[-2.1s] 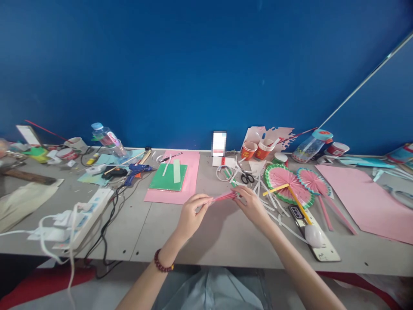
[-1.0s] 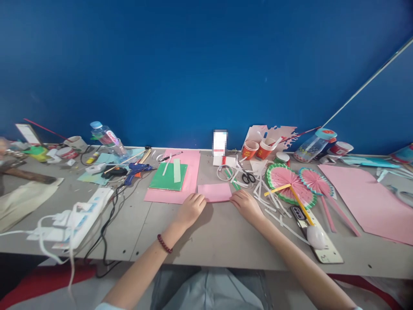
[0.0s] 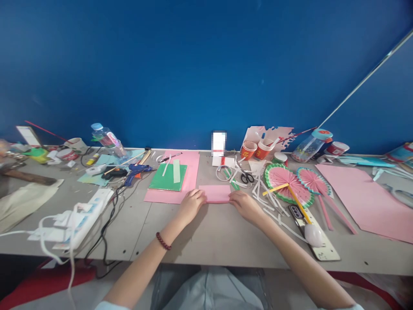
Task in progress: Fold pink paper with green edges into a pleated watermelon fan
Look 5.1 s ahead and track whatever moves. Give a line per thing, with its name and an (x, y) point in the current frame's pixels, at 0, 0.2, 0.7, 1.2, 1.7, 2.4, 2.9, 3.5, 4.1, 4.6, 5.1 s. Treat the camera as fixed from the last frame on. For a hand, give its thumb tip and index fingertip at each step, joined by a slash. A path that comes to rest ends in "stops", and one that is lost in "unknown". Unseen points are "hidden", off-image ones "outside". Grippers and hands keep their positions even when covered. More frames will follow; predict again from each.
left hand: (206, 201)/(208, 200) (205, 198)/(208, 199) (205, 196)/(207, 197) (206, 196)/(207, 196) (205, 197)/(205, 196) (204, 197)/(205, 195) (205, 197)/(205, 196) (203, 195)/(207, 198) (206, 201)/(208, 203) (204, 199)/(207, 200) (209, 214)/(212, 200)
right hand: (232, 200)/(229, 203) (232, 198)/(229, 202) (232, 197)/(229, 199) (232, 197)/(230, 199) (232, 197)/(230, 198) (232, 197)/(230, 198) (232, 198)/(231, 198) (232, 198)/(232, 199) (231, 201)/(227, 203) (230, 201)/(229, 204) (227, 212)/(222, 201)

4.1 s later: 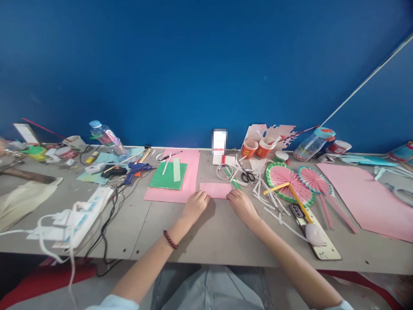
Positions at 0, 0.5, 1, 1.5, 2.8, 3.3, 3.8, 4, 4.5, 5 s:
left hand: (206, 200)/(208, 202) (205, 198)/(207, 199) (210, 212)/(212, 199) (214, 212)/(213, 198) (213, 210)/(214, 197) (205, 197)/(208, 197) (207, 196)/(208, 197) (209, 195)/(209, 197) (210, 194)/(212, 194) (213, 196)/(214, 198)
right hand: (231, 200)/(228, 202) (230, 200)/(229, 202) (228, 211)/(223, 200) (224, 211)/(221, 201) (223, 211)/(217, 198) (229, 199)/(224, 198) (228, 196)/(226, 196) (228, 195)/(225, 195) (230, 193)/(228, 195) (231, 194)/(227, 195)

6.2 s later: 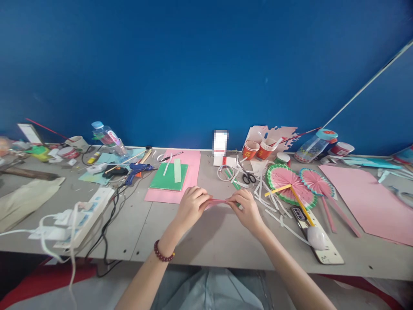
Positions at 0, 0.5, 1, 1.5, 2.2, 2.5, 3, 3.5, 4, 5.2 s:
pink pleated paper with green edges: (219, 201) (220, 204) (221, 208) (219, 203) (218, 189) (223, 199) (223, 198) (214, 188) stops
left hand: (211, 200)/(214, 199) (206, 198)/(210, 203) (206, 203)/(209, 203) (201, 197)/(206, 198) (214, 203)/(214, 213) (212, 209)/(216, 215) (208, 206)/(214, 205) (201, 195)/(204, 197) (199, 196)/(204, 197) (200, 192)/(204, 195)
right hand: (228, 200)/(227, 204) (229, 202)/(228, 204) (232, 203)/(230, 202) (237, 199)/(236, 202) (221, 218)/(215, 212) (238, 200)/(237, 185) (241, 197)/(236, 197) (231, 194)/(227, 195) stops

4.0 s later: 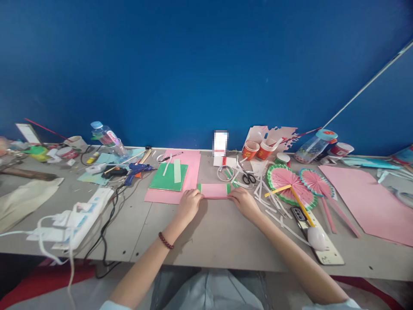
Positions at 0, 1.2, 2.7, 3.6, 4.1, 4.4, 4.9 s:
left hand: (199, 197)/(204, 197) (200, 193)/(204, 196) (197, 194)/(205, 193) (214, 212)/(214, 196) stops
right hand: (230, 196)/(227, 198) (229, 193)/(229, 195) (230, 194)/(229, 196) (227, 200)/(223, 200) (222, 210)/(220, 197) stops

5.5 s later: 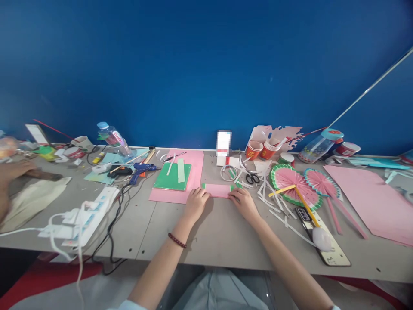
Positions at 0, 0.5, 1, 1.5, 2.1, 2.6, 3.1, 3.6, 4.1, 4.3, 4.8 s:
pink pleated paper with green edges: (218, 190) (219, 189) (217, 183) (227, 187) (223, 193) (219, 191) stops
left hand: (206, 196)/(211, 196) (208, 195)/(212, 190) (214, 198)/(216, 193) (207, 199)/(216, 195) (203, 197)/(214, 193) (206, 196)/(209, 197) (203, 195)/(209, 195) (205, 192)/(208, 193) stops
right hand: (230, 195)/(228, 195) (232, 194)/(228, 194) (223, 204)/(215, 197) (236, 191)/(235, 179) (235, 195)/(231, 191) (234, 195)/(231, 196) (235, 194)/(230, 196) (234, 192)/(233, 194) stops

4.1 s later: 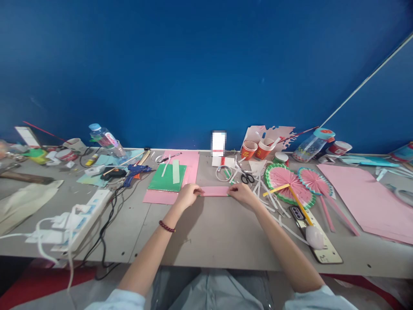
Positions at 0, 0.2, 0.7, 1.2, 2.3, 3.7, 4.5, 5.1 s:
pink pleated paper with green edges: (215, 191) (215, 191) (215, 191) (215, 191) (214, 191) (214, 192) (215, 192) (214, 180)
left hand: (200, 192)/(204, 193) (200, 192)/(204, 194) (200, 193)/(204, 194) (198, 193)/(203, 195) (213, 213)/(211, 196) (213, 210)/(211, 196) (206, 194)/(208, 197) (218, 200)/(217, 193)
right hand: (229, 192)/(228, 195) (229, 192)/(228, 195) (229, 192)/(228, 195) (230, 193)/(229, 194) (228, 205)/(221, 196) (223, 210)/(218, 197) (223, 197)/(222, 195) (217, 194)/(216, 194)

